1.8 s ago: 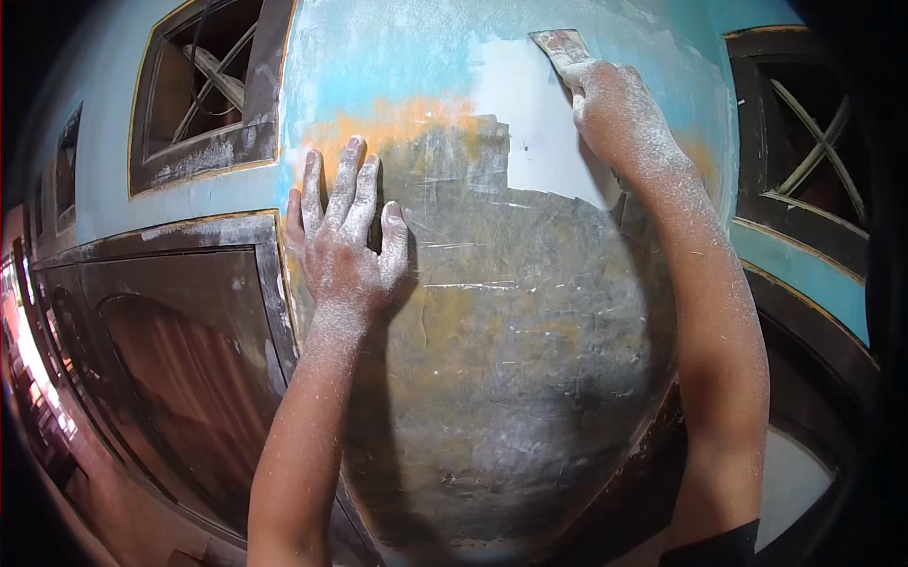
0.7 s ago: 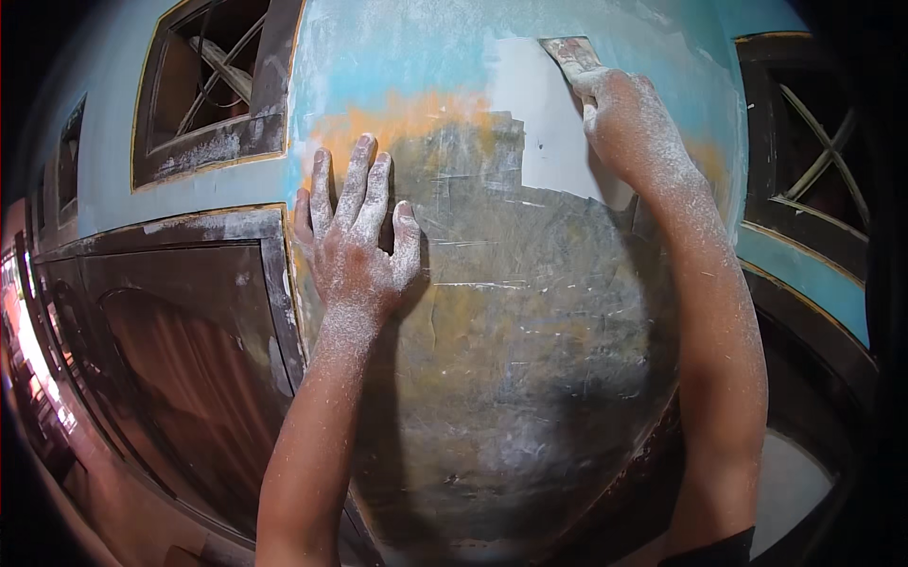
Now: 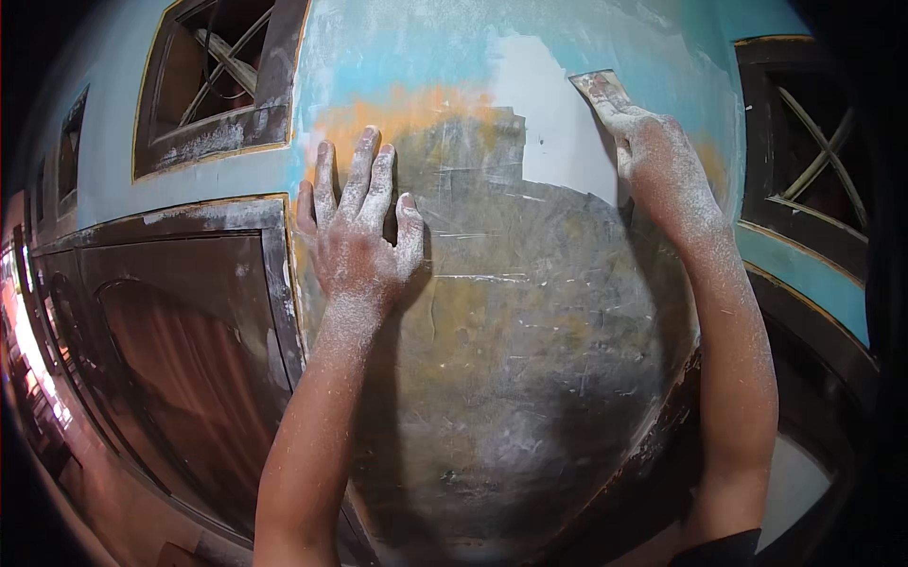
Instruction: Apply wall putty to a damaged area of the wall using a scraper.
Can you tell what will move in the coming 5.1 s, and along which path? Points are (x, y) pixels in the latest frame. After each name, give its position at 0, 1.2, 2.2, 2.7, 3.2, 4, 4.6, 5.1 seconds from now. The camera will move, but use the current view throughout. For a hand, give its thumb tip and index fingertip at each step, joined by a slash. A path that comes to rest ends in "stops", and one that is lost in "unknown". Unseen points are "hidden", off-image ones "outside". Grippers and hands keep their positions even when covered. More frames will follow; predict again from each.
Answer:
metal putty scraper: (610, 101) (579, 75) (579, 75) (569, 72) (581, 87) (561, 68) (577, 90) (564, 79)
right hand: (630, 135)/(610, 116) (595, 108)/(574, 86) (600, 117)/(579, 96) (585, 103)/(561, 84) (598, 125)/(575, 108) (580, 103)/(573, 99) (592, 129)/(568, 111) (583, 119)/(560, 101)

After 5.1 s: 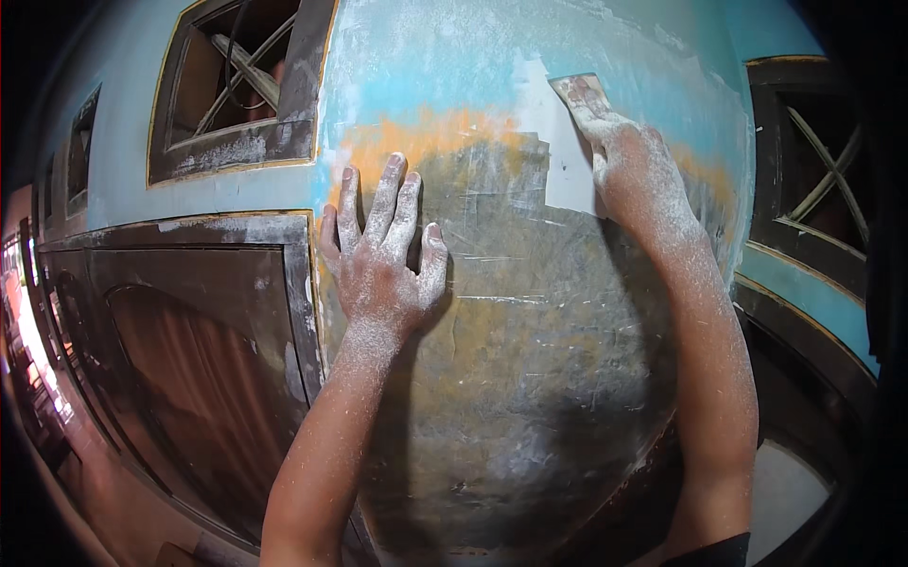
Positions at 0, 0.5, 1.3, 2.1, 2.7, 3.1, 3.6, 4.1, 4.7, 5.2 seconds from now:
metal putty scraper: (587, 103) (580, 87) (584, 111) (573, 85) (584, 108) (577, 113) (565, 91) (670, 203) (661, 243) (658, 218)
left hand: (429, 234)/(410, 178) (430, 237)/(413, 181) (424, 239)/(409, 183) (429, 237)/(414, 181) (426, 237)/(412, 182) (431, 241)/(413, 185) (430, 241)/(413, 186) (420, 238)/(404, 184) (430, 203)/(411, 148) (424, 202)/(407, 150)
right hand: (605, 144)/(582, 124) (601, 131)/(586, 120) (599, 153)/(582, 138) (594, 131)/(585, 122) (600, 151)/(580, 137) (589, 151)/(582, 144) (578, 135)/(573, 126) (678, 227)/(661, 186) (663, 281)/(653, 220) (668, 268)/(648, 205)

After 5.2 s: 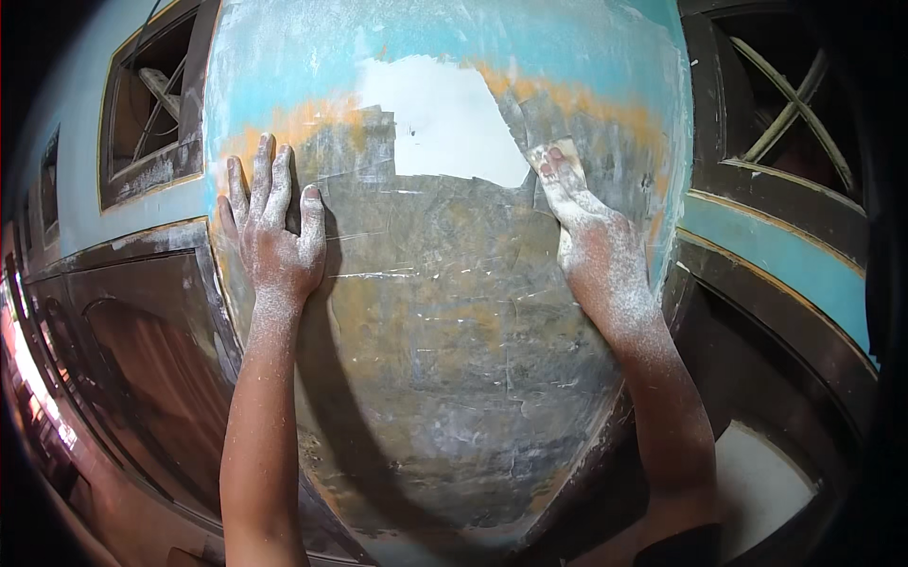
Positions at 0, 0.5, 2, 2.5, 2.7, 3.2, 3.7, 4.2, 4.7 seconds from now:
metal putty scraper: (563, 172) (555, 156) (551, 138) (541, 118) (538, 109) (533, 101) (536, 102) (520, 89) (502, 85)
left hand: (307, 191)/(286, 146) (304, 188)/(285, 145) (303, 189)/(284, 148) (305, 191)/(285, 148) (306, 192)/(286, 149) (309, 197)/(288, 152) (314, 212)/(291, 166) (317, 222)/(293, 173) (321, 226)/(297, 177)
right hand: (585, 227)/(548, 159) (578, 206)/(542, 142) (562, 183)/(534, 125) (561, 167)/(536, 131) (552, 157)/(533, 137) (549, 142)/(538, 133) (553, 144)/(531, 108) (540, 132)/(516, 108) (519, 118)/(500, 103)

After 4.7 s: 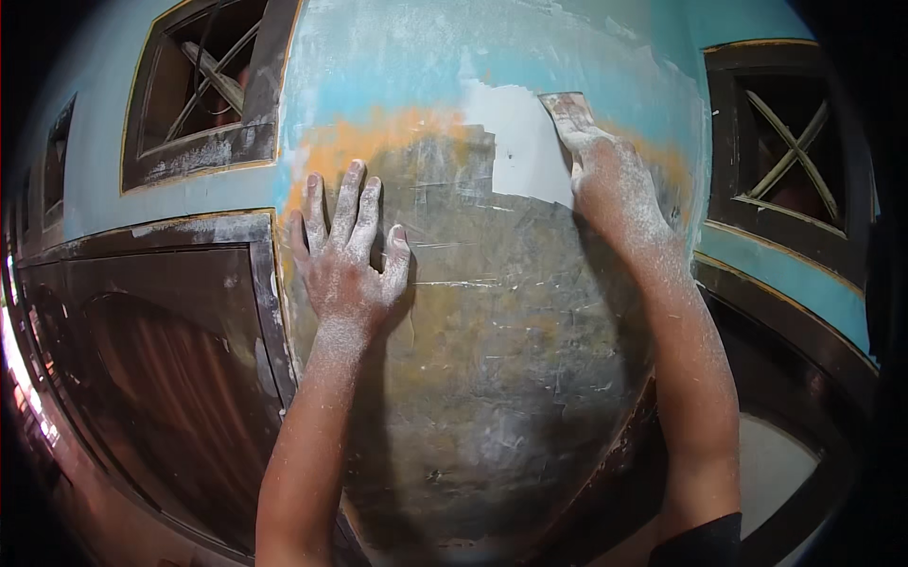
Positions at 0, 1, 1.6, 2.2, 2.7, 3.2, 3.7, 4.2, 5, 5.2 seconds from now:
metal putty scraper: (573, 122) (559, 118) (550, 112) (549, 110) (543, 113) (536, 116) (527, 109) (518, 97) (508, 78) (507, 84)
right hand: (587, 154)/(567, 137) (573, 151)/(563, 145) (562, 147)/(552, 143) (555, 151)/(551, 145) (555, 155)/(538, 134) (552, 154)/(535, 137) (541, 151)/(529, 140) (522, 141)/(521, 137) (512, 126)/(513, 123) (513, 122)/(513, 116)

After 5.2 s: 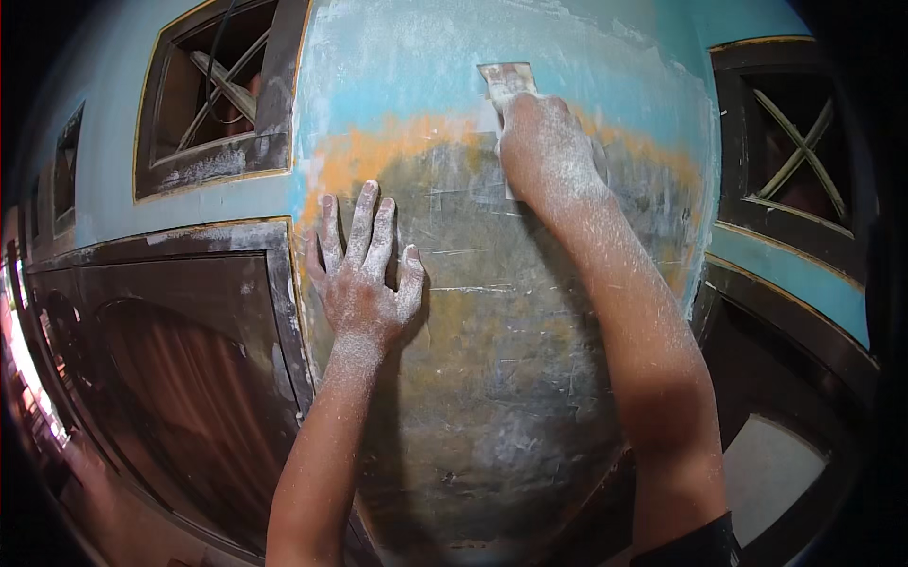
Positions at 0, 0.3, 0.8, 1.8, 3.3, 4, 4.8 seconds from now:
metal putty scraper: (511, 89) (497, 111) (506, 185) (614, 267) (587, 241) (573, 233) (567, 229)
right hand: (517, 127)/(517, 121) (503, 149)/(504, 147) (518, 238)/(497, 190) (621, 302)/(617, 262) (606, 259)/(591, 228) (597, 251)/(582, 219) (584, 244)/(567, 217)

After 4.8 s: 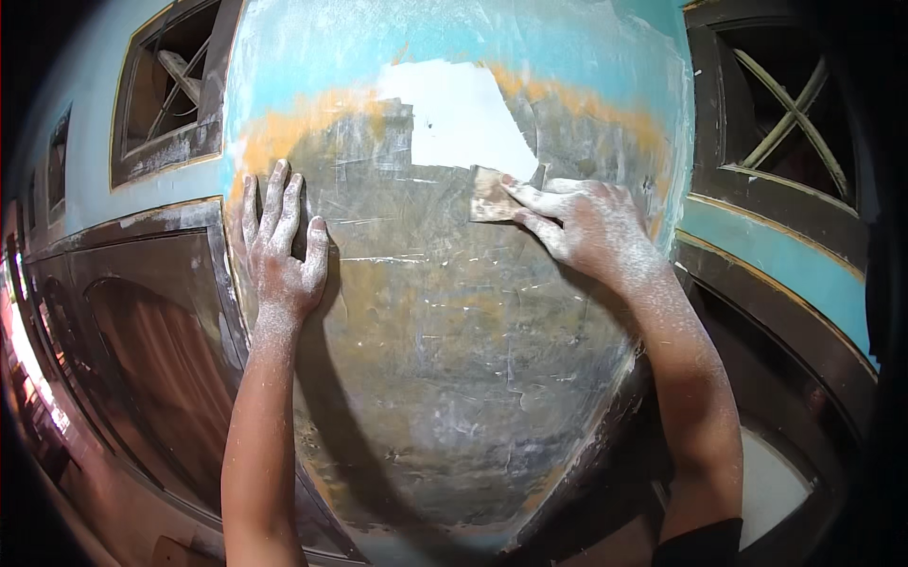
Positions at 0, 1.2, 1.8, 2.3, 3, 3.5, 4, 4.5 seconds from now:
metal putty scraper: (502, 198) (468, 196) (455, 198) (457, 199) (548, 218) (551, 209) (561, 198) (561, 196)
left hand: (313, 221)/(296, 176) (317, 227)/(301, 179) (312, 161)/(314, 114) stops
right hand: (519, 214)/(505, 186) (483, 214)/(477, 184) (475, 218)/(467, 185) (482, 219)/(473, 185) (552, 260)/(561, 212) (551, 247)/(563, 204) (563, 237)/(571, 200) (557, 231)/(569, 200)

